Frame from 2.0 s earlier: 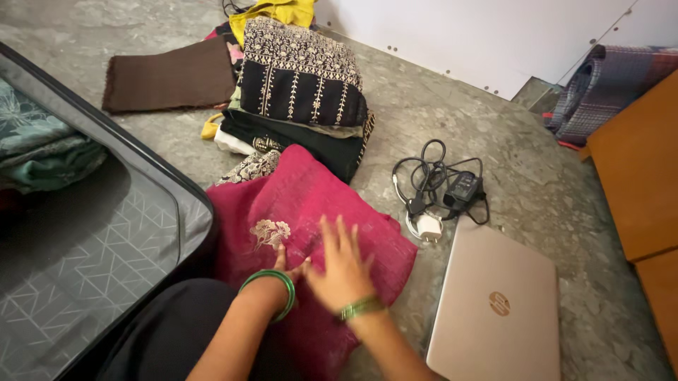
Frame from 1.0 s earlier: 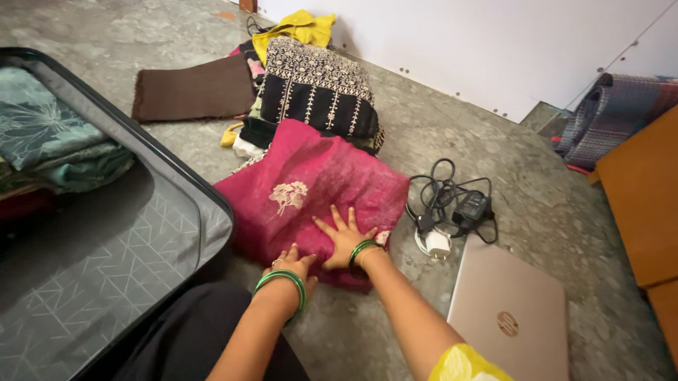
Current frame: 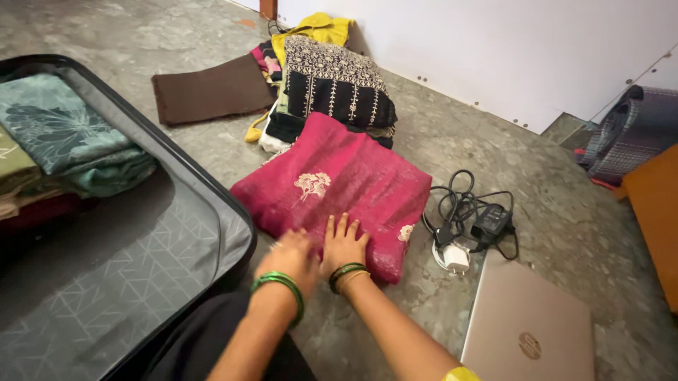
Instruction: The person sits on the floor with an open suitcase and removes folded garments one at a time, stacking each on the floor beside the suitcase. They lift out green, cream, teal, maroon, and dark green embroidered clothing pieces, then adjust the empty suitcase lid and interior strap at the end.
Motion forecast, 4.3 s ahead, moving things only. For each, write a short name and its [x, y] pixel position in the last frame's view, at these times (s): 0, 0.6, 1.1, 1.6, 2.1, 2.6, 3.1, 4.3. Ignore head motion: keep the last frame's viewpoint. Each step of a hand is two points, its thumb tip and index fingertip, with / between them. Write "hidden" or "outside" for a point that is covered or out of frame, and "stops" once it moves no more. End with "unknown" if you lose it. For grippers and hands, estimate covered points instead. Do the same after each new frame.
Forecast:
pink embroidered garment: [337, 196] [350, 213] [357, 233] [363, 239] [366, 241] [323, 180] stops
left hand: [314, 256]/[310, 238] [190, 274]/[177, 257] [211, 285]/[197, 256] [204, 302]/[188, 265] [198, 303]/[183, 271] [205, 295]/[182, 266] [113, 348]/[76, 314] [60, 341]/[37, 321]
right hand: [326, 260]/[335, 213] [338, 249]/[343, 228] [340, 263]/[348, 249] [282, 231]/[302, 207] [303, 211]/[300, 206] [249, 168]/[249, 148] outside/[128, 363] [132, 249]/[131, 243]

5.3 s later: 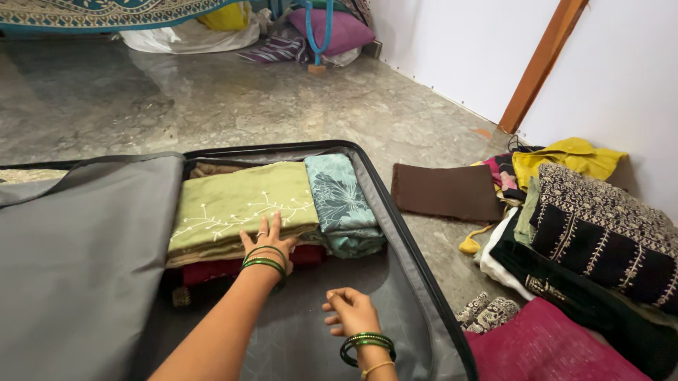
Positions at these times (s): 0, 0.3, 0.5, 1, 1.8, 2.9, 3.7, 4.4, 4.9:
light green embroidered garment: [244, 206] [244, 206] [241, 207] [245, 209] [245, 209] [245, 209] [239, 256] [242, 297] [251, 303]
cream folded garment: [217, 254] [217, 254] [217, 254] [217, 254] [217, 254] [217, 254] [240, 316] [243, 379] [276, 380]
teal floral garment: [342, 203] [342, 203] [342, 203] [342, 203] [342, 203] [342, 203] [353, 240] [369, 287] [363, 303]
maroon folded garment: [217, 270] [217, 270] [217, 270] [217, 270] [217, 270] [249, 263] [245, 334] outside outside
dark green gold-trimmed garment: [207, 293] [207, 293] [207, 293] [207, 293] [207, 293] [234, 289] [242, 354] outside outside
left hand: [284, 267]/[294, 243] [287, 271]/[291, 236] [297, 264]/[286, 226] [287, 272]/[285, 239] [264, 280]/[262, 270] [246, 266]/[254, 261] [239, 333]/[256, 327] outside outside
right hand: [331, 293]/[327, 297] [331, 297]/[327, 300] [331, 298]/[328, 301] [333, 303]/[331, 305] [329, 306]/[329, 307] [323, 311]/[323, 309] [332, 297]/[335, 299] [334, 301]/[345, 294] [334, 321]/[342, 317]

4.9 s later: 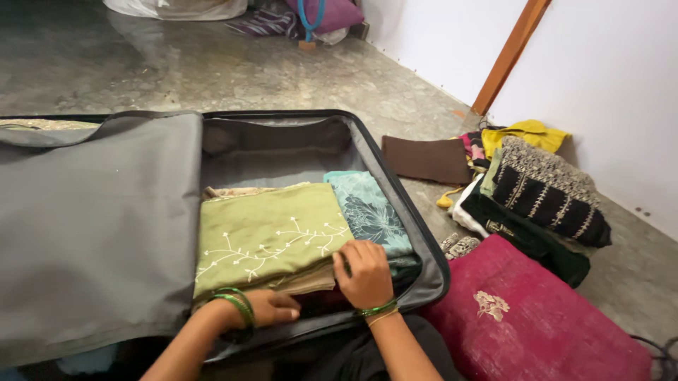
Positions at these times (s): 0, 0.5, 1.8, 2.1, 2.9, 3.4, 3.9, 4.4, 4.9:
left hand: [299, 316]/[302, 312] [220, 279]/[223, 269] [254, 296]/[267, 266] [247, 284]/[250, 272] [254, 304]/[261, 263] [259, 306]/[264, 265] [260, 309]/[267, 263] [272, 312]/[291, 263] [278, 320]/[293, 287]
right hand: [336, 254]/[343, 251] [343, 261]/[348, 261] [368, 251]/[362, 232] [394, 245]/[394, 233] [332, 264]/[339, 241] [305, 283]/[308, 247] [301, 291]/[303, 252] [343, 253]/[329, 238] [317, 270]/[302, 255]

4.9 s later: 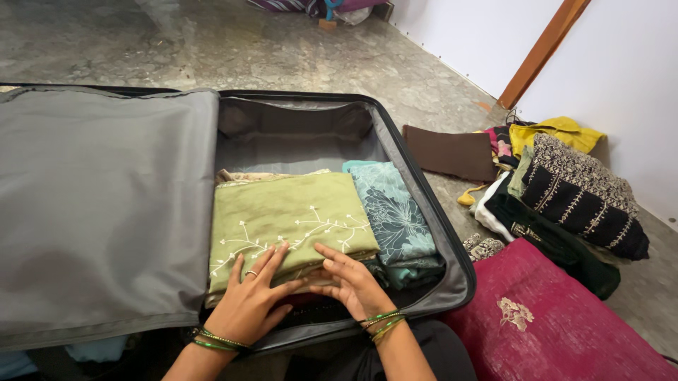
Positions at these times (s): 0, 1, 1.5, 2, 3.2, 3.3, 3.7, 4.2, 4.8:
light green embroidered garment: [290, 226] [295, 214] [297, 214] [297, 218] [297, 216] [297, 216] [299, 218] stops
left hand: [287, 310]/[303, 278] [257, 278]/[253, 239] [246, 270]/[232, 219] [239, 270]/[242, 243] [277, 289]/[292, 247] [277, 289]/[289, 244] [279, 289]/[292, 242] [269, 281]/[293, 237] [256, 260]/[269, 222]
right hand: [330, 262]/[315, 246] [350, 254]/[335, 229] [352, 257]/[338, 227] [335, 262]/[321, 240] [345, 258]/[326, 237] [343, 254]/[323, 244] [346, 255]/[334, 256] [304, 247]/[291, 247] [316, 246]/[299, 246]

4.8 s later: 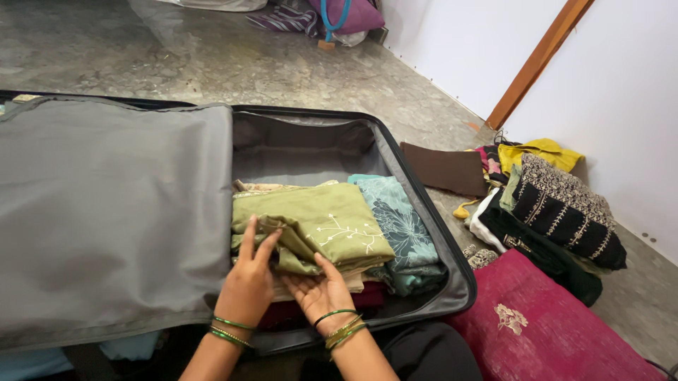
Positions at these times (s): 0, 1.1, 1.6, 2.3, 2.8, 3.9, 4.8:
light green embroidered garment: [312, 228] [327, 201] [435, 204] outside [565, 356] stops
left hand: [263, 267]/[277, 231] [276, 272]/[280, 235] [316, 247]/[311, 223] [315, 281]/[312, 250] [316, 285]/[314, 252] [321, 300]/[310, 250] [314, 296]/[323, 254]
right hand: [319, 255]/[301, 255] [358, 197]/[352, 186] [473, 199]/[454, 186] [586, 292]/[633, 282] [481, 343]/[499, 318] [409, 265]/[419, 249] [346, 275]/[355, 253]

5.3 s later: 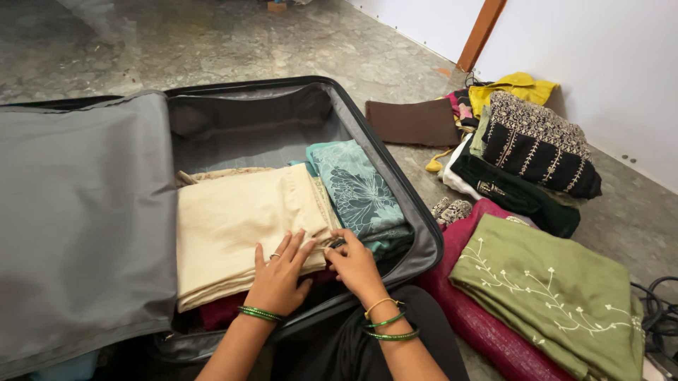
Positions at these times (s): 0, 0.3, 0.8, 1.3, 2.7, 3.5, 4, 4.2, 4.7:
cream folded garment: [252, 231] [252, 231] [252, 231] [252, 231] [252, 232] [255, 232] [258, 225] [262, 225] [265, 225]
left hand: [308, 284]/[314, 237] [308, 283]/[314, 237] [311, 282]/[310, 229] [307, 277]/[317, 227] [306, 275]/[291, 219] [311, 270]/[297, 235] [239, 247]/[203, 235] [235, 247]/[195, 240] [229, 257]/[212, 242]
right hand: [326, 251]/[330, 235] [327, 251]/[333, 230] [325, 251]/[331, 230] [326, 253]/[330, 229] [311, 260]/[321, 224] [320, 253]/[322, 233] [324, 256]/[320, 241] stops

